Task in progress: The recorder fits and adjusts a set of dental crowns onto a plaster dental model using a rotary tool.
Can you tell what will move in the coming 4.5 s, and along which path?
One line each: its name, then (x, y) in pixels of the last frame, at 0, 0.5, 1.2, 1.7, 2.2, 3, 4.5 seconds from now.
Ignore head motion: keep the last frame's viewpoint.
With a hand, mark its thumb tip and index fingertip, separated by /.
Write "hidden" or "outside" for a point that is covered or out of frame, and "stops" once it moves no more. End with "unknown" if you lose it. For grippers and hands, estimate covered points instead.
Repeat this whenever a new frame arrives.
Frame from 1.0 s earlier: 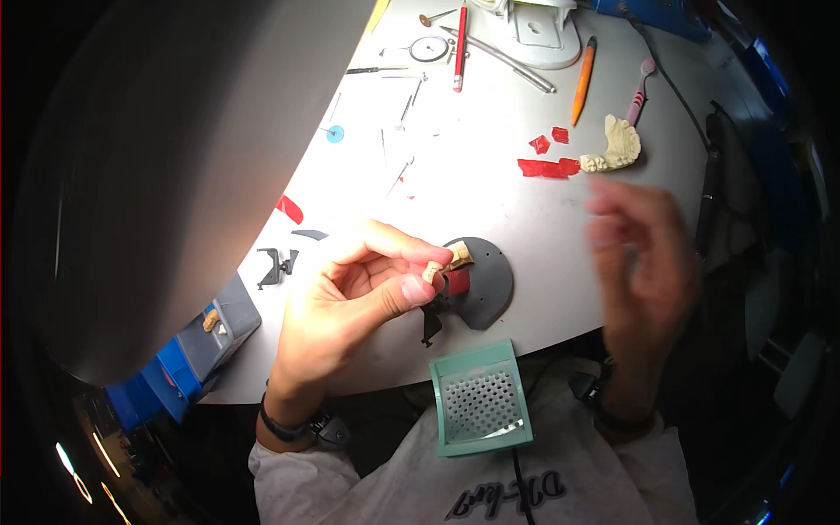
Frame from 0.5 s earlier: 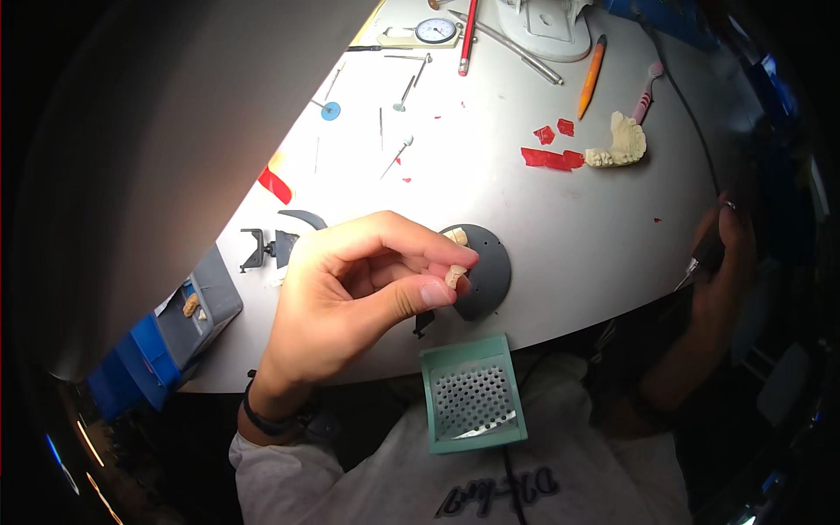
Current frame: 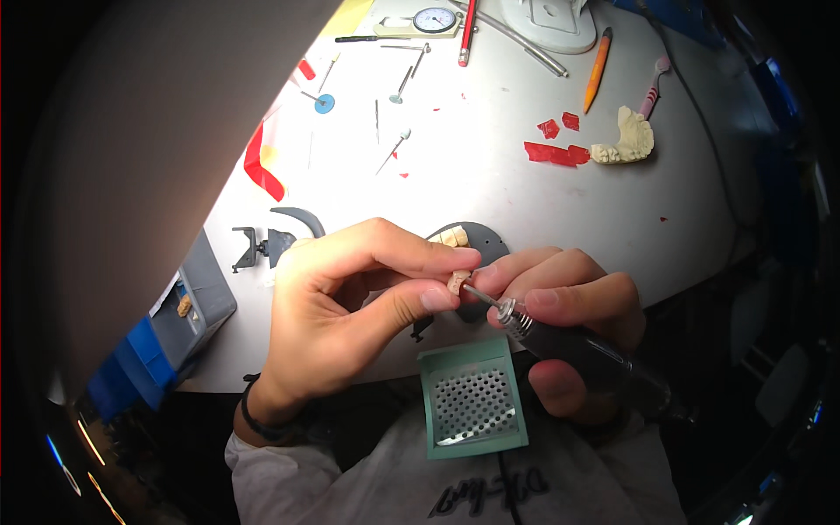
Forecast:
small ivory dental crown: (458, 281) (463, 290) (462, 292) (461, 289) (461, 287) (459, 283) (411, 223)
black rotary handpiece: (584, 356) (592, 357) (597, 358) (597, 357) (596, 359) (599, 358) (687, 294)
right hand: (514, 385)/(532, 293) (516, 366)/(536, 299) (514, 363)/(534, 297) (507, 362)/(530, 297) (505, 363)/(529, 301) (506, 364)/(525, 304) (698, 245)/(686, 236)

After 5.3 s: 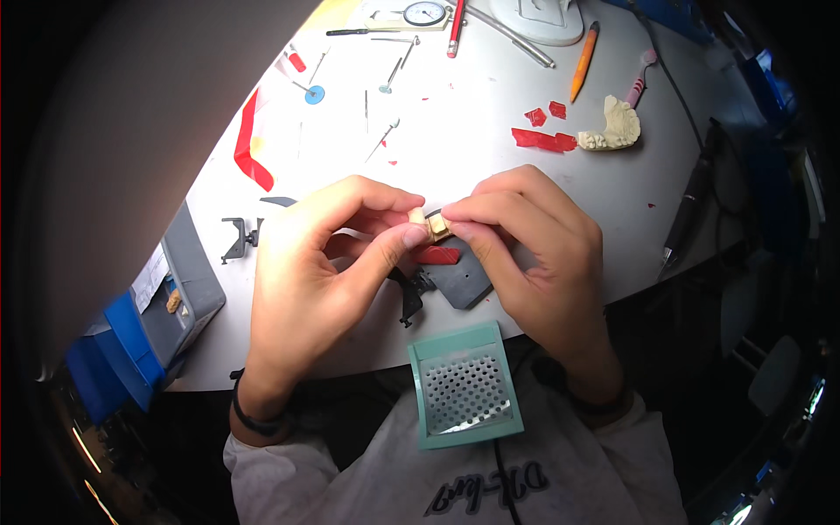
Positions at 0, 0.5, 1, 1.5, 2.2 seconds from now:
small ivory dental crown: (417, 215) (418, 217) (420, 219) (429, 221) (438, 225)
red articulating paper strip: (437, 256) (437, 256) (492, 247) (512, 212) (514, 219)
left hand: (418, 232)/(416, 211) (417, 230)/(416, 208) (417, 233)/(418, 205) (424, 238)/(421, 214) (431, 242)/(436, 213)
right hand: (468, 223)/(463, 214) (470, 258)/(477, 241) (506, 266)/(517, 259) (525, 246)/(512, 223) (528, 216)/(529, 201)

